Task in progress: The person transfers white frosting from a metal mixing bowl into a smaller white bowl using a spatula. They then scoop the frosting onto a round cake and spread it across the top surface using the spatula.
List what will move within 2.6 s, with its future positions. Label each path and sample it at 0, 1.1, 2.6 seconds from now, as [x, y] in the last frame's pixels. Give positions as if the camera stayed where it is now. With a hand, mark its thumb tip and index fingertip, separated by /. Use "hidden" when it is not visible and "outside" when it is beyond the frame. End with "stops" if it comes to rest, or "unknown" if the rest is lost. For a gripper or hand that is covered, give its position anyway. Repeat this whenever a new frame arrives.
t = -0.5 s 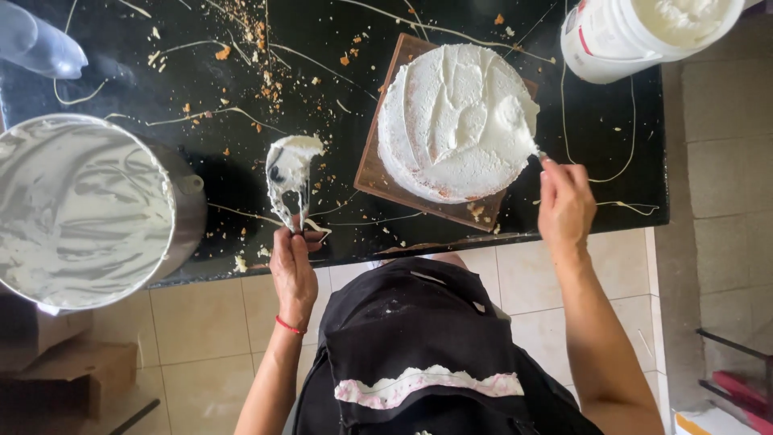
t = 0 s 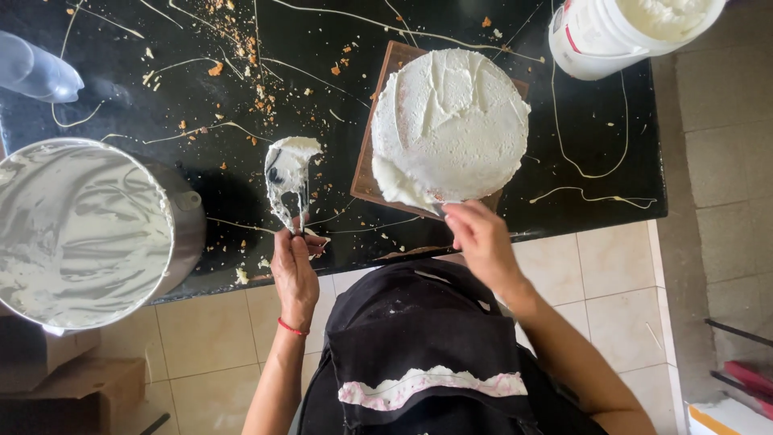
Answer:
frosting-covered metal beater: [290, 181] [345, 180] [89, 282]
metal spatula with black handle: [422, 202] [450, 182] [210, 168]
left hand: [293, 236]/[304, 220] [332, 235]/[343, 238] [41, 350]/[47, 359]
right hand: [452, 213]/[445, 205] [474, 200]/[458, 198] [269, 185]/[245, 172]

